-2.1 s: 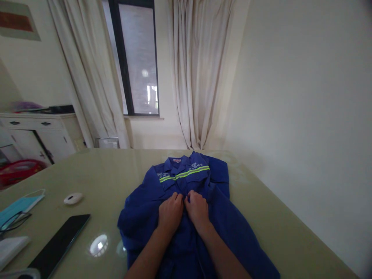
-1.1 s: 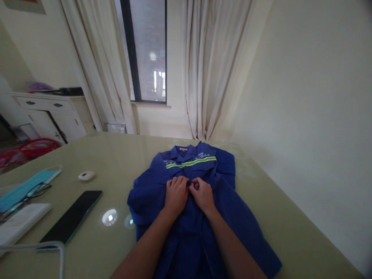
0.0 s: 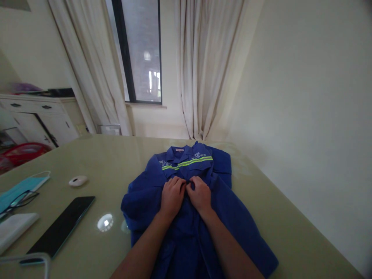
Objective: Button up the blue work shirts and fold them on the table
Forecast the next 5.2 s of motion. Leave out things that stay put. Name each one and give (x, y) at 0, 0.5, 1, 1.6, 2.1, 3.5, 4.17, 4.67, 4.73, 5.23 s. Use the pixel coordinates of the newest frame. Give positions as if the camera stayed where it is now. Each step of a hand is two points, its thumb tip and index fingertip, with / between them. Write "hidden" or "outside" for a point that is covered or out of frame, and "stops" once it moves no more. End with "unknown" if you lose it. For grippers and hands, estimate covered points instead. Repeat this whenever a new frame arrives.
blue work shirt with yellow stripes and white logo: (185, 207) (185, 208) (191, 216) (185, 215) (187, 214) (188, 214) (187, 213) (186, 209) (186, 209) (182, 204)
left hand: (183, 184)/(186, 184) (183, 186)/(189, 184) (178, 206)/(189, 207) (179, 190)/(180, 192) (183, 188)/(190, 185) (186, 184)/(186, 183) (186, 181)/(188, 183) (177, 188)/(175, 177) (178, 188)/(177, 178) (173, 175)/(176, 169)
right hand: (190, 183)/(188, 183) (191, 183)/(188, 183) (202, 191)/(199, 191) (188, 192)/(185, 190) (192, 184)/(191, 182) (189, 185)/(185, 185) (189, 183)/(186, 183) (228, 172)/(220, 169) (217, 174)/(209, 172) (188, 184)/(186, 177)

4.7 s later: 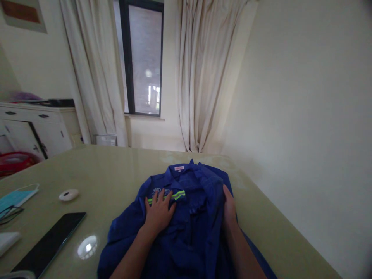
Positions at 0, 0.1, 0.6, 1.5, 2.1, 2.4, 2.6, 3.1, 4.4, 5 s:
blue work shirt with yellow stripes and white logo: (181, 226) (182, 226) (178, 221) (177, 228) (185, 225) (185, 227) (185, 226) (187, 237) (180, 209) (180, 216)
left hand: (173, 203)/(171, 191) (174, 202)/(173, 191) (169, 189)/(172, 182) (126, 257)/(124, 258) (183, 201)/(182, 203) (183, 205)/(183, 207) (170, 187)/(170, 191) (187, 210)/(186, 196) (172, 211)/(178, 207) (173, 212)/(179, 212)
right hand: (223, 185)/(215, 183) (213, 187)/(205, 186) (184, 199)/(182, 191) (198, 180)/(195, 186) (197, 203)/(195, 204) (205, 189)/(200, 195) (217, 184)/(213, 186) (219, 175)/(215, 185) (180, 222)/(179, 198) (182, 215)/(182, 215)

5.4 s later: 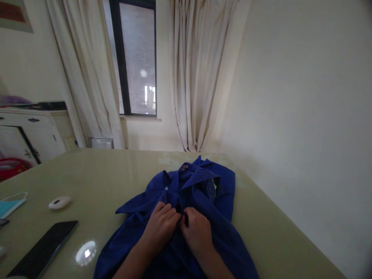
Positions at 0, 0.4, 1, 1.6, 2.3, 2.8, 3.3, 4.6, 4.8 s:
blue work shirt with yellow stripes and white logo: (179, 219) (180, 220) (180, 218) (180, 219) (181, 217) (180, 220) (185, 239) (126, 197) (122, 198)
blue work shirt with short yellow stripes: (227, 186) (227, 186) (227, 186) (227, 186) (227, 186) (227, 186) (227, 186) (227, 186) (203, 216)
left hand: (178, 217)/(180, 220) (179, 218)/(178, 220) (179, 219)/(181, 220) (174, 216)/(181, 217) (177, 209)/(178, 206) (167, 206)/(170, 204) (138, 226)/(141, 217) (115, 148)/(116, 146) unknown
right hand: (186, 217)/(182, 217) (188, 218)/(183, 218) (189, 217)/(184, 215) (185, 217)/(182, 219) (187, 210)/(186, 215) (174, 252)/(173, 256) unknown

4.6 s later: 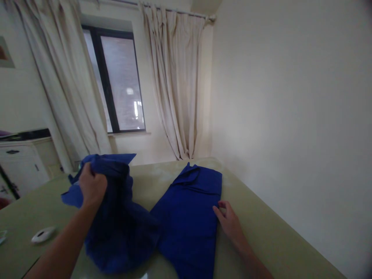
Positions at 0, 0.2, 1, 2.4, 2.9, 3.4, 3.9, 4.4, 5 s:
blue work shirt with yellow stripes and white logo: (113, 213) (109, 215) (89, 223) stops
blue work shirt with short yellow stripes: (191, 217) (189, 219) (196, 243) (178, 231) (176, 218) (172, 214) (178, 200) stops
right hand: (215, 205)/(218, 203) (214, 206)/(219, 201) (233, 239)/(228, 219) (238, 251)/(240, 249) (179, 229)/(179, 209) (179, 211)/(178, 198) (176, 214)/(178, 205) (184, 209)/(185, 215) (187, 209)/(187, 207)

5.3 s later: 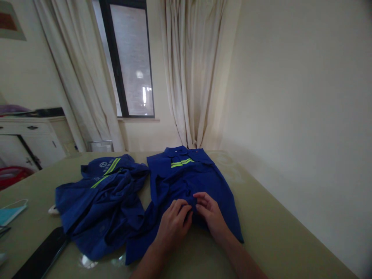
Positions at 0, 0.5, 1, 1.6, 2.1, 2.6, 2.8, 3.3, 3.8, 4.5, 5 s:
blue work shirt with short yellow stripes: (187, 191) (187, 191) (187, 191) (187, 191) (187, 192) (187, 193) (189, 196) (192, 204) stops
left hand: (189, 212)/(193, 209) (189, 208)/(194, 209) (190, 209)/(191, 214) (191, 209)/(191, 211) (188, 214)/(191, 213) (179, 198)/(176, 200) (186, 233)/(184, 227) (189, 222)/(194, 220) (187, 216)/(195, 206) (188, 211)/(192, 213) (188, 212)/(193, 202)
right hand: (195, 205)/(194, 197) (193, 209)/(192, 198) (192, 211)/(188, 201) (193, 207)/(193, 209) (196, 215)/(192, 216) (195, 225)/(192, 226) (208, 205)/(210, 215) (203, 218)/(198, 212) (204, 205)/(199, 206) (201, 214)/(196, 212) (197, 210)/(193, 209)

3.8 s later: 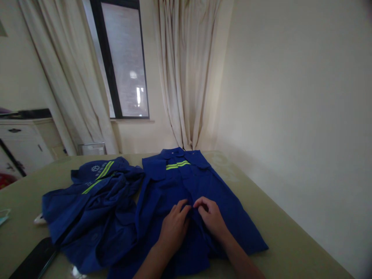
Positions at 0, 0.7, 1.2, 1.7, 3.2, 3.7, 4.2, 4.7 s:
blue work shirt with short yellow stripes: (189, 205) (188, 204) (188, 207) (187, 208) (186, 207) (188, 214) (186, 219) (187, 214)
left hand: (184, 217)/(192, 207) (184, 212)/(189, 214) (184, 213)/(189, 203) (184, 213)/(186, 214) (185, 208)/(190, 211) (183, 225)/(189, 225) (181, 217)/(186, 222) (182, 207)/(180, 209)
right hand: (200, 206)/(195, 207) (197, 214)/(193, 213) (193, 211)/(189, 210) (193, 212)/(190, 211) (191, 212)/(191, 214) (197, 204)/(194, 206) (189, 209)/(184, 206) (193, 214)/(186, 206)

